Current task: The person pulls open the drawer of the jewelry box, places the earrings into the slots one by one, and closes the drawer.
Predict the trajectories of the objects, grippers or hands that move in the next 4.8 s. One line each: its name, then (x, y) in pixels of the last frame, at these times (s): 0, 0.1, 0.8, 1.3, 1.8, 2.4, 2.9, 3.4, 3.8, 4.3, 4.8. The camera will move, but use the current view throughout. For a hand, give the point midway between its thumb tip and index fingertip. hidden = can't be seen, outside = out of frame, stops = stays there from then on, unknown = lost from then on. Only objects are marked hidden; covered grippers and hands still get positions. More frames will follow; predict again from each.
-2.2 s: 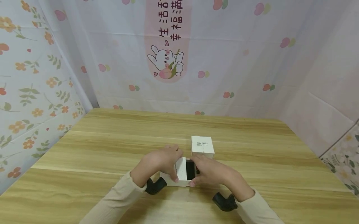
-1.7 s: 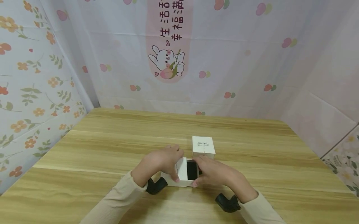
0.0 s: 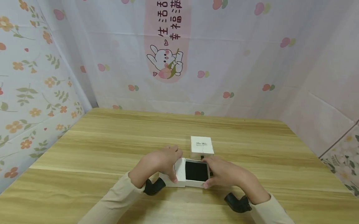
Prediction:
left hand: (180, 172) (180, 172) (179, 173) (187, 169) (197, 171) stops
right hand: (205, 174) (206, 173) (209, 175) (209, 175) (209, 175) (208, 174) (215, 168) (235, 173) (244, 180) (240, 182) (238, 182)

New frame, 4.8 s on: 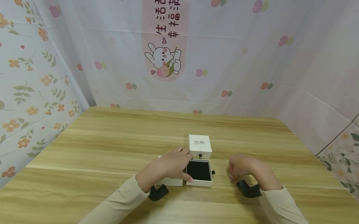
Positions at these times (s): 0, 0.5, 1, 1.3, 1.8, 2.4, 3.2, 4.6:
small silver earring: (229, 176) (229, 175) (228, 174) (227, 174) (225, 173) (220, 165) (199, 165) (196, 169)
right hand: (236, 180) (235, 177) (234, 176) (233, 177) (232, 176) (224, 167) (205, 167) (201, 171)

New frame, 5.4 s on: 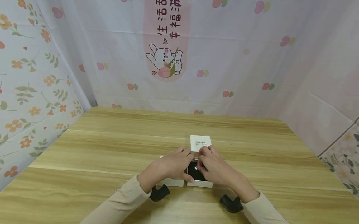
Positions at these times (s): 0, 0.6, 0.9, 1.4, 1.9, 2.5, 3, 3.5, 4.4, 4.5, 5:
right hand: (202, 170) (201, 166) (201, 165) (202, 167) (201, 166) (208, 165) (230, 173) (234, 180) (235, 180) (235, 179) (233, 177)

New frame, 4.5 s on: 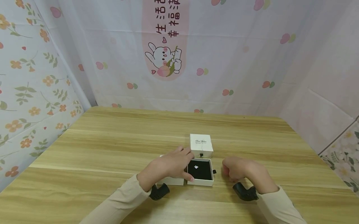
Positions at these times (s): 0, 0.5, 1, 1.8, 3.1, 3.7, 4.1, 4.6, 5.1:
right hand: (235, 178) (233, 175) (232, 173) (239, 180) (225, 170) (225, 171) (225, 170) (224, 173) (227, 179)

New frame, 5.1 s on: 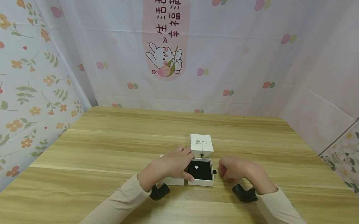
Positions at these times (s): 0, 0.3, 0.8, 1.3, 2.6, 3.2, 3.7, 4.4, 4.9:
small silver earring: hidden hidden hidden (217, 163) (208, 175) (205, 170) (206, 172) (205, 174) (206, 175)
right hand: (227, 179) (227, 174) (225, 169) (218, 166) (210, 174) (209, 170) (211, 170) (209, 173) (211, 175)

